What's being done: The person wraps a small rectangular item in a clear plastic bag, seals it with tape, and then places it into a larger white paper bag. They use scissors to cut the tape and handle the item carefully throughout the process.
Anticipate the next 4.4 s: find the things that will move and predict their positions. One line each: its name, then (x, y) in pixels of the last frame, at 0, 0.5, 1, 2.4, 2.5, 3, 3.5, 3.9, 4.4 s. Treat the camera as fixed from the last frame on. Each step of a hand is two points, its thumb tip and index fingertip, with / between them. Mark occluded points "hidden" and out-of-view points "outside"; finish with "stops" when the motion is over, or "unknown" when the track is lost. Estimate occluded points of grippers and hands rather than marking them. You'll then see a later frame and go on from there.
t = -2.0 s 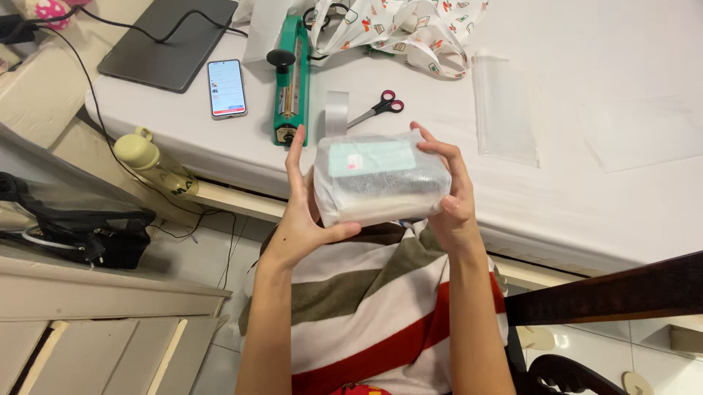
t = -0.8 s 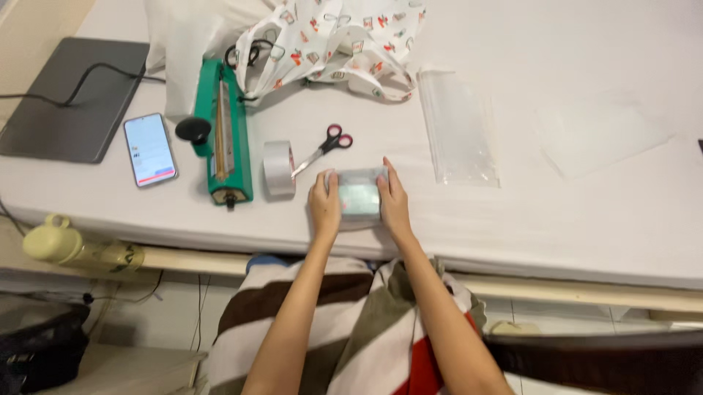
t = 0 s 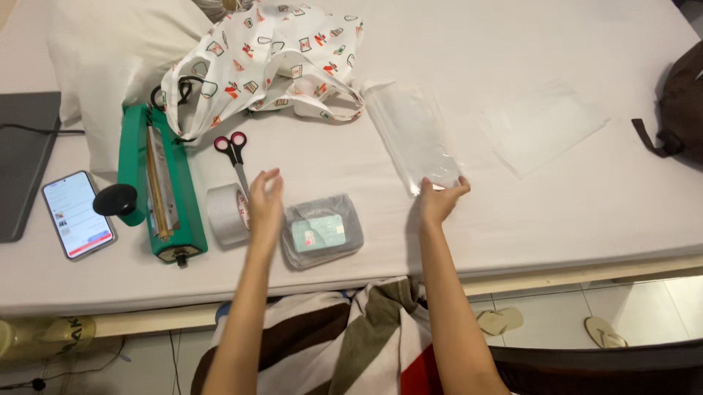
pack of clear plastic bags: (415, 137) (382, 163) (425, 157) (468, 128) stops
translucent white wrapping sheet: (543, 128) (543, 128) (543, 128) (319, 206) (318, 207) (282, 245) (299, 240) (307, 231) (289, 203)
left hand: (278, 180)/(277, 172) (306, 247)/(301, 232) (327, 244)/(332, 234) (303, 247)/(298, 245) (303, 251)/(301, 248) (311, 286)/(299, 273) (259, 280)/(259, 283) (239, 300)/(244, 283) (269, 273)/(289, 240)
right hand: (423, 180)/(461, 177) (377, 221)/(421, 199) (419, 188)/(443, 176) (363, 275)/(354, 273) (365, 278)/(356, 275) (328, 300)/(328, 278) (382, 251)/(375, 255) (383, 253)/(376, 260) (366, 229)/(362, 241)

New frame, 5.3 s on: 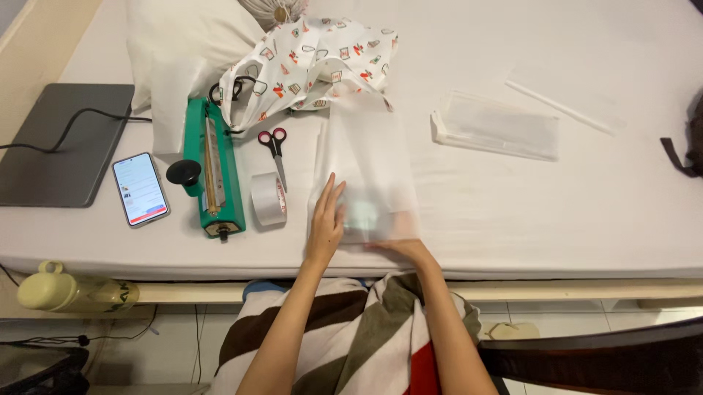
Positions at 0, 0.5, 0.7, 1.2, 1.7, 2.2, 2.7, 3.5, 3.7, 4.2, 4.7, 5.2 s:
small wrapped box with mint label: (366, 216) (477, 190) (529, 194) (396, 199) (405, 200) (401, 195) (397, 196) (401, 198) stops
translucent white wrapping sheet: (365, 170) (366, 178) (399, 186) (377, 205) (367, 207) (353, 205) (378, 213) (378, 213) (378, 213) (377, 213) (360, 215) (357, 213)
left hand: (343, 208)/(343, 183) (356, 206)/(372, 181) (389, 211)/(396, 194) (301, 230)/(296, 221) (279, 233)/(287, 214) (262, 259)/(226, 256) (374, 210)/(362, 195) (376, 211)/(366, 202) (375, 212)/(366, 201) (377, 206)/(365, 202) (377, 204)/(369, 194) (382, 194)/(365, 182)
right hand: (370, 250)/(391, 199) (456, 201)/(504, 190) (502, 202)/(553, 203) (379, 213)/(416, 191) (412, 229)/(419, 185) (372, 223)/(396, 176) (425, 210)/(438, 198) (449, 216)/(461, 208) (471, 223)/(505, 220) (462, 212)/(480, 210) (430, 208)/(433, 213) (409, 213)/(407, 210)

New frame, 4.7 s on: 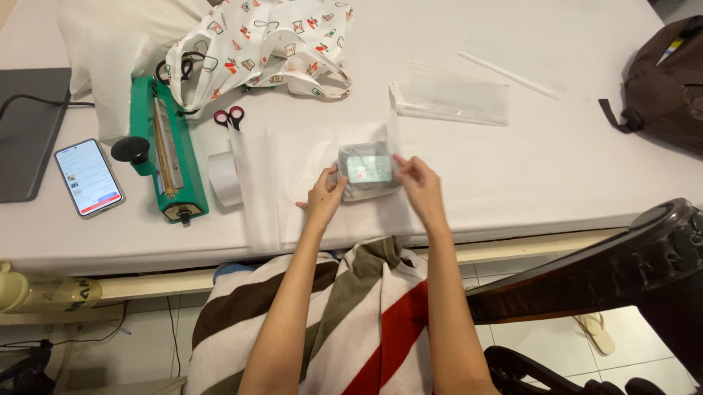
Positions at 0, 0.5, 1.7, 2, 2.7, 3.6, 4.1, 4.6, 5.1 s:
small wrapped box with mint label: (368, 170) (371, 171) (369, 164) (369, 165) (372, 171) (390, 157) (368, 155) (352, 166) (322, 176)
translucent white wrapping sheet: (330, 187) (328, 186) (328, 181) (324, 185) (328, 184) (350, 164) (331, 179) (324, 182) (322, 185)
left hand: (346, 176)/(339, 168) (350, 167)/(333, 157) (368, 175)/(354, 147) (368, 172)/(355, 146) (366, 208)/(337, 154) (372, 174)/(364, 177) (313, 206)/(301, 184) (337, 176)/(345, 173) (302, 177)/(303, 178)
right hand: (397, 175)/(401, 179) (377, 181)/(375, 178) (370, 170)/(375, 143) (369, 165)/(385, 137) (374, 172)/(396, 143) (392, 156)/(417, 111) (367, 170)/(378, 118) (349, 165)/(345, 120) (314, 210)/(307, 174)

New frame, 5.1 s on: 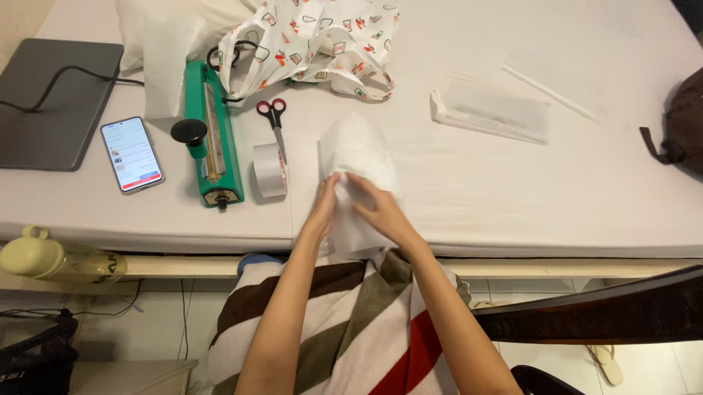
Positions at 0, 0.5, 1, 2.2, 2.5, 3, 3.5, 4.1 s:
small wrapped box with mint label: (360, 176) (361, 181) (384, 182) (438, 170) (445, 169) (436, 168) (408, 168) (402, 164)
translucent white wrapping sheet: (357, 184) (361, 188) (380, 187) (412, 184) (412, 186) (402, 183) (394, 180) (428, 186)
left hand: (338, 174)/(336, 175) (342, 178)/(333, 176) (357, 166)/(357, 169) (353, 215)/(340, 182) (324, 220)/(297, 196) (293, 172)/(293, 162) (299, 141)/(305, 119) (468, 185)/(467, 173)
right hand: (352, 208)/(349, 172) (381, 206)/(386, 172) (416, 180)/(417, 165) (459, 195)/(452, 167) (426, 193)/(451, 160) (411, 184)/(443, 158) (409, 177)/(434, 152) (491, 216)/(479, 200)

